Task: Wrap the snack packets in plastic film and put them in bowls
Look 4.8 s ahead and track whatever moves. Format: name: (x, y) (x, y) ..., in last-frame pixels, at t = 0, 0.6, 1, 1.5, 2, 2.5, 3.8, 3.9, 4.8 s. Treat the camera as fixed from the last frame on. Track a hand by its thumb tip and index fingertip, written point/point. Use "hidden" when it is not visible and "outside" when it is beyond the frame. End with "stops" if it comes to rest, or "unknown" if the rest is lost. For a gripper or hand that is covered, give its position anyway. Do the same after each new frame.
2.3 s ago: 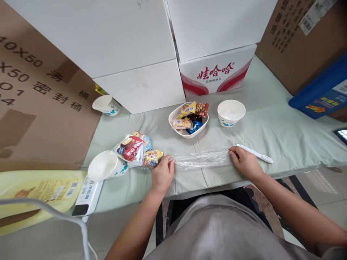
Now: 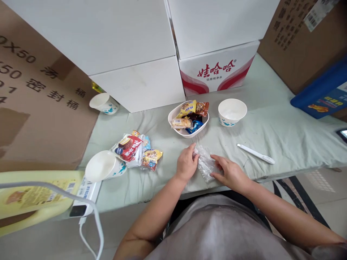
clear plastic film: (205, 163) (205, 164) (209, 165) (203, 158) (201, 157) (200, 156) (233, 115) stops
clear plastic film: (127, 149) (127, 149) (127, 149) (127, 149) (127, 149) (127, 149) (127, 149) (125, 147) (213, 168)
red and white snack packet: (128, 147) (128, 147) (128, 147) (128, 147) (128, 147) (128, 147) (128, 147) (125, 147) (212, 169)
left hand: (196, 155)/(195, 144) (196, 154)/(199, 152) (208, 167)/(211, 159) (198, 162)/(204, 145) (201, 156)/(200, 155) (197, 154)/(197, 151) (145, 149)/(139, 140) (132, 146)/(115, 135) (205, 182)/(211, 182)
right hand: (213, 172)/(210, 157) (211, 187)/(206, 174) (215, 186)/(208, 184) (207, 154)/(202, 152) (202, 152)/(203, 151) (206, 160)/(202, 157) (241, 138)/(242, 136) (244, 147)/(244, 144) (231, 161)/(225, 158)

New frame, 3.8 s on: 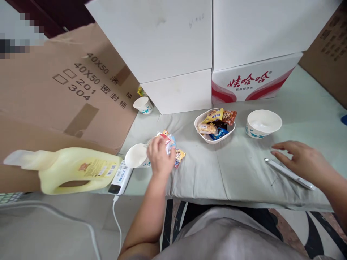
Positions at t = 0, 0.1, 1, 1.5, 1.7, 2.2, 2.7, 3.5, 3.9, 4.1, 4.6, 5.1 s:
clear plastic film: (164, 142) (160, 143) (239, 177) (239, 186) (239, 186) (228, 168) (229, 164) (233, 158) (229, 179) (222, 171) stops
red and white snack packet: (164, 140) (160, 142) (237, 178) (235, 182) (235, 182) (226, 161) (229, 164) (230, 164) (220, 166) (205, 145) (212, 125) hidden
yellow snack bar: hidden hidden (239, 176) (246, 186) (244, 183) (228, 173) (230, 182) (230, 181) (210, 173) (189, 146) (215, 121) (212, 140)
white pen-shaped cutter: (289, 173) (281, 169) (281, 173) (281, 175) (301, 180) stops
left hand: (173, 147)/(169, 139) (162, 143)/(151, 131) (226, 190)/(233, 192) (225, 183)/(227, 173) (225, 182)/(229, 177) (194, 163)/(194, 164) (222, 186)/(227, 178) (219, 174)/(231, 162) (216, 175)/(218, 162) (203, 152)/(204, 143) (210, 129)/(217, 122) (207, 138)/(208, 138)
right hand: (271, 152)/(272, 150) (274, 162)/(274, 159) (258, 174)/(251, 170) (273, 169)/(268, 168) (252, 186)/(251, 171) (266, 168)/(265, 169) (262, 162)/(265, 152) (235, 164)/(227, 154) (232, 166)/(225, 159) (230, 168)/(223, 160) stops

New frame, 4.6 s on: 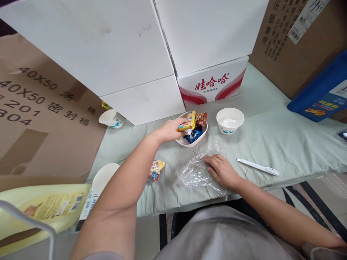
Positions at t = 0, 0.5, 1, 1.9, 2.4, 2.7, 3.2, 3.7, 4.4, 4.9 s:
clear plastic film: (201, 172) (201, 172) (201, 172) (199, 172) (204, 178) (204, 176) (206, 172) (209, 171) (205, 168) (206, 168)
red and white snack packet: (185, 129) hidden hidden (176, 139) stops
yellow snack bar: (187, 125) (189, 143) (194, 133) (192, 135) stops
left hand: (184, 134)/(190, 126) (183, 143)/(185, 142) (187, 136)/(187, 133) (189, 190)/(181, 175) (196, 189)/(189, 190) (188, 180)/(190, 173) (192, 202)/(197, 199) (194, 194)/(191, 182) (178, 165)/(177, 165) (179, 165)/(176, 166)
right hand: (209, 168)/(203, 162) (209, 168)/(203, 162) (208, 168)/(203, 163) (219, 181)/(216, 157) (210, 167)/(207, 152) (207, 167)/(208, 147) (238, 200)/(225, 186) (236, 169)/(233, 171) (233, 161)/(232, 159) (232, 156)/(234, 157)

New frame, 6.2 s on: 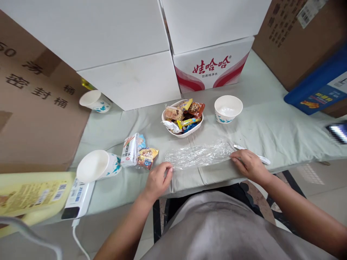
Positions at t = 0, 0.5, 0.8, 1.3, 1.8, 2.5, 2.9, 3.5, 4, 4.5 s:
clear plastic film: (200, 155) (200, 156) (206, 158) (200, 164) (198, 158) (201, 160) (203, 162) (203, 158) (206, 155) (221, 119)
left hand: (170, 169)/(173, 168) (173, 155)/(171, 152) (187, 159)/(188, 152) (212, 185)/(219, 179) (197, 163)/(188, 147) (193, 155)/(190, 144) (200, 159)/(203, 153) (195, 161)/(202, 147) (200, 158)/(201, 152) (197, 156)/(199, 151)
right hand: (233, 159)/(230, 158) (225, 148)/(225, 144) (227, 154)/(228, 154) (222, 175)/(220, 174) (209, 171)/(204, 157) (211, 173)/(209, 171) (210, 178)/(206, 172) (205, 152)/(206, 153) (213, 143)/(212, 143) (222, 127)/(217, 124)

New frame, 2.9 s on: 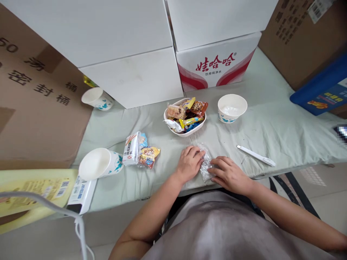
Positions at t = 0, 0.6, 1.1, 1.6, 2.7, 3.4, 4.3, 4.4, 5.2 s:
clear plastic film: (205, 162) (206, 158) (209, 155) (224, 119) (230, 110) stops
long white snack packet: (132, 148) (132, 148) (132, 148) (132, 148) (130, 146) (208, 156) (203, 156) (203, 156) (199, 157)
clear plastic film: (132, 148) (132, 148) (132, 148) (132, 148) (130, 146) (208, 156) (202, 156) (202, 155) (192, 156)
left hand: (203, 159)/(206, 152) (198, 161)/(205, 147) (202, 158)/(204, 152) (199, 156)/(201, 151) (133, 152)/(127, 145) (194, 149)/(196, 148) (180, 144)/(182, 145) (179, 145)/(180, 145) (167, 147)/(164, 147)
right hand: (213, 178)/(208, 172) (207, 152)/(209, 152) (216, 143)/(214, 143) (226, 127)/(221, 124) (250, 153)/(248, 149) (223, 160)/(219, 154) (225, 160)/(228, 140) (216, 162)/(217, 142) (210, 162)/(204, 158)

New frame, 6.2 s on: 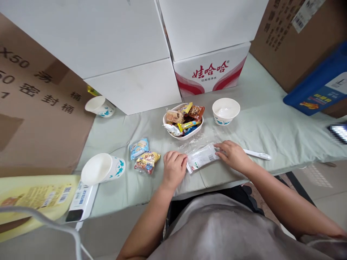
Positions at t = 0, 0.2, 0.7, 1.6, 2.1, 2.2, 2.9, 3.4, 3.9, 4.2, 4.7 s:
long white snack packet: (202, 157) (202, 159) (207, 158) (184, 114) (179, 118) stops
clear plastic film: (200, 153) (200, 156) (201, 172) (197, 166) (202, 152) (203, 160) (198, 165) (200, 166) (199, 164) (199, 164) (206, 163)
left hand: (186, 157)/(188, 156) (185, 165)/(188, 165) (201, 166)/(203, 156) (180, 125)/(182, 112) (226, 191)/(228, 180) (209, 182)/(212, 166) (183, 171)/(185, 170) (177, 192)/(184, 194) (171, 168)/(172, 166) (170, 165)/(166, 157) (201, 178)/(203, 161)
right hand: (216, 151)/(214, 146) (222, 158)/(218, 158) (216, 155)/(212, 155) (212, 151)/(208, 150) (207, 158)/(205, 146) (206, 161)/(204, 146) (233, 207)/(214, 177) (231, 171)/(223, 172) (226, 153)/(225, 152) (226, 152)/(227, 150) (232, 146)/(233, 144)

